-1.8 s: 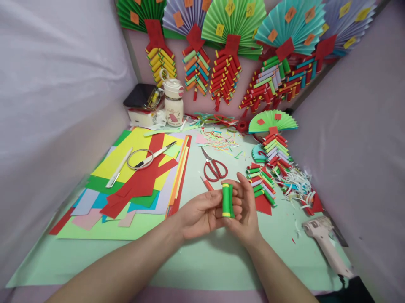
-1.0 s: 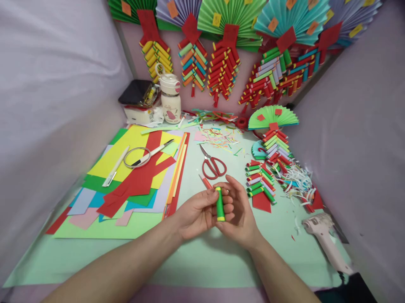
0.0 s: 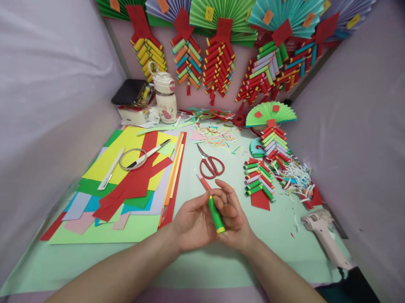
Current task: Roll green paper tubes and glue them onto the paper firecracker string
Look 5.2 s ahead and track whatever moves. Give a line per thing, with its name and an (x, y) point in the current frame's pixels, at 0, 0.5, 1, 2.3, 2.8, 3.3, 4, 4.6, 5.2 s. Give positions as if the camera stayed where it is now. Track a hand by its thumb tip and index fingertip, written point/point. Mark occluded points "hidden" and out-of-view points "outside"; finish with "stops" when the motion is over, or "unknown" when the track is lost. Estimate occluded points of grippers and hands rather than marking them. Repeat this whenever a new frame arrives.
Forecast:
green paper tube with yellow ends: (216, 215) (215, 192) (216, 189) (221, 196) (270, 237) (272, 216) stops
pale pink hot glue gun: (325, 234) (325, 234) (325, 234) (325, 234) (325, 234) (327, 227) (338, 269) (328, 264) (327, 265)
left hand: (211, 192)/(222, 205) (210, 183)/(211, 181) (211, 183)/(208, 181) (207, 187)/(208, 169) (260, 236)/(268, 229) (278, 215)/(270, 211) (271, 221)/(272, 213) stops
right hand: (220, 239)/(219, 182) (226, 210)/(226, 178) (224, 195)/(220, 194) (235, 199)/(234, 202) (287, 242)/(283, 248) (317, 232)/(331, 228) (339, 276)/(306, 265) (327, 273)/(302, 276) (327, 274)/(301, 276)

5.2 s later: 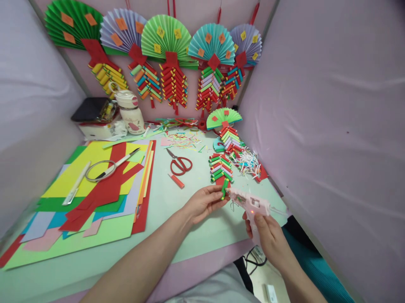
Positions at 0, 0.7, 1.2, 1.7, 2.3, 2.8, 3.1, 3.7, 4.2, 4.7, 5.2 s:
green paper tube with yellow ends: (225, 189) (225, 190) (227, 192) (227, 189) (224, 187) (222, 186) (224, 187) (226, 188) (228, 180) stops
pale pink hot glue gun: (254, 208) (256, 208) (259, 206) (259, 206) (254, 209) (271, 198) (267, 195) (268, 199) stops
left hand: (224, 194)/(225, 188) (224, 195)/(226, 189) (225, 197)/(227, 191) (226, 197)/(225, 190) (226, 195)/(221, 187) (222, 191)/(218, 187) (221, 191)/(219, 187) (224, 191)/(220, 188) (225, 206)/(228, 194) stops
right hand: (255, 213)/(246, 224) (256, 212)/(248, 224) (260, 209)/(251, 222) (260, 209)/(252, 224) (255, 214)/(250, 229) (268, 203)/(270, 198) (266, 201)/(273, 193) (227, 192)/(222, 192) (232, 183)/(230, 182) (233, 185)/(231, 184) (232, 185)/(231, 186)

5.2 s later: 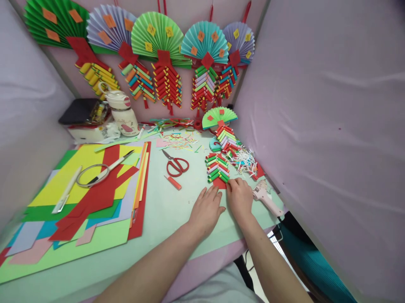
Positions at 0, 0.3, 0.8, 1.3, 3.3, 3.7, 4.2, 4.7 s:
slim white craft knife: (67, 189) (67, 189) (67, 189) (67, 189) (222, 192) (240, 207) (234, 200) (232, 198)
right hand: (230, 184)/(229, 185) (231, 182)/(229, 178) (226, 181)/(222, 178) (230, 183)/(223, 180) (229, 207)/(225, 196) (251, 221)/(246, 211) (239, 207)/(236, 198) (242, 207)/(234, 194)

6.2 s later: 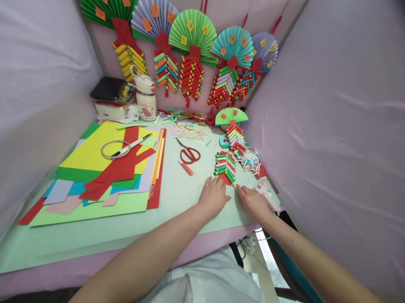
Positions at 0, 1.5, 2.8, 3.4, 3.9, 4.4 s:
green paper tube with yellow ends: (230, 178) (230, 178) (230, 178) (230, 178) (231, 178) (221, 174)
paper firecracker string on red backing: (225, 167) (225, 167) (225, 167) (225, 167) (227, 167) (219, 160)
slim white craft knife: (237, 189) (238, 182) (90, 134) (88, 149) stops
left hand: (231, 196)/(226, 185) (236, 184)/(235, 182) (93, 147)/(91, 145) (210, 161)/(208, 153) (225, 157)/(218, 151) (225, 155)/(223, 155)
right hand: (242, 195)/(237, 186) (245, 198)/(238, 187) (177, 200)/(169, 205) (242, 153)/(246, 145) (235, 159)/(238, 153) (233, 157)/(235, 150)

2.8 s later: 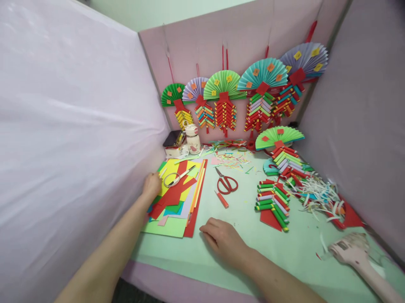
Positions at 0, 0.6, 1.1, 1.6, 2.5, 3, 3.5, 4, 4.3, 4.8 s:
green paper tube with yellow ends: (280, 220) (280, 220) (282, 217) (262, 210) (204, 180) (206, 180) (205, 176) (211, 185) (215, 189) (216, 190)
paper firecracker string on red backing: (273, 202) (273, 202) (273, 200) (258, 191) (193, 170) (195, 171) (193, 170) (199, 175) (203, 177) (204, 178)
red-handled scissors: (225, 181) (225, 181) (225, 181) (225, 181) (223, 179) (236, 182) (244, 205) (242, 210) (240, 210) (239, 209)
slim white craft knife: (161, 169) (159, 179) stops
left hand: (161, 177)/(161, 175) (244, 192)/(244, 182) (268, 187)/(259, 178) (262, 187)/(263, 185) (191, 167)/(193, 169) (188, 169)/(189, 172) (185, 168)/(188, 168) (192, 172)/(192, 173) (195, 175)/(199, 171) (196, 176)/(199, 173)
right hand: (207, 232)/(201, 235) (287, 185)/(294, 173) (283, 191)/(289, 182) (275, 189)/(279, 179) (228, 185)/(227, 182) (232, 186)/(232, 185) (245, 219)/(239, 206) (239, 218)/(236, 211) (235, 215)/(235, 211) (232, 214)/(235, 212)

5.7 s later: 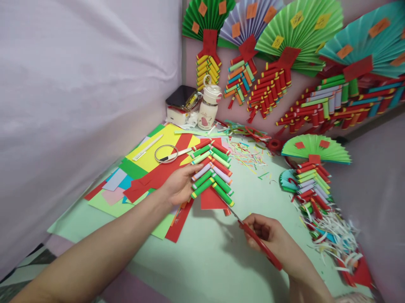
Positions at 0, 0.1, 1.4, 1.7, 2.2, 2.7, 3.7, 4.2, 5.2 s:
green paper tube with yellow ends: (223, 194) (223, 195) (225, 194) (225, 194) (225, 195) (225, 197) (227, 197) (222, 172) (260, 197)
paper firecracker string on red backing: (212, 172) (212, 171) (214, 172) (213, 173) (214, 173) (215, 174) (216, 175) (203, 157) (228, 191)
red-handled scissors: (247, 229) (246, 229) (247, 230) (247, 231) (247, 231) (245, 229) (247, 232) (250, 222) (282, 206)
left hand: (203, 166)/(209, 164) (204, 167)/(209, 165) (211, 185)/(210, 167) (210, 186)/(210, 170) (212, 188)/(212, 171) (212, 190)/(211, 174) (213, 188)/(212, 172) (208, 171)/(201, 159) (211, 186)/(218, 183)
right hand: (242, 242)/(246, 236) (242, 243)/(244, 235) (247, 241)/(245, 236) (248, 244)/(245, 237) (246, 242)/(242, 237) (242, 241)/(243, 237) (248, 249)/(246, 237) (248, 228)/(249, 229) (266, 208)/(269, 209)

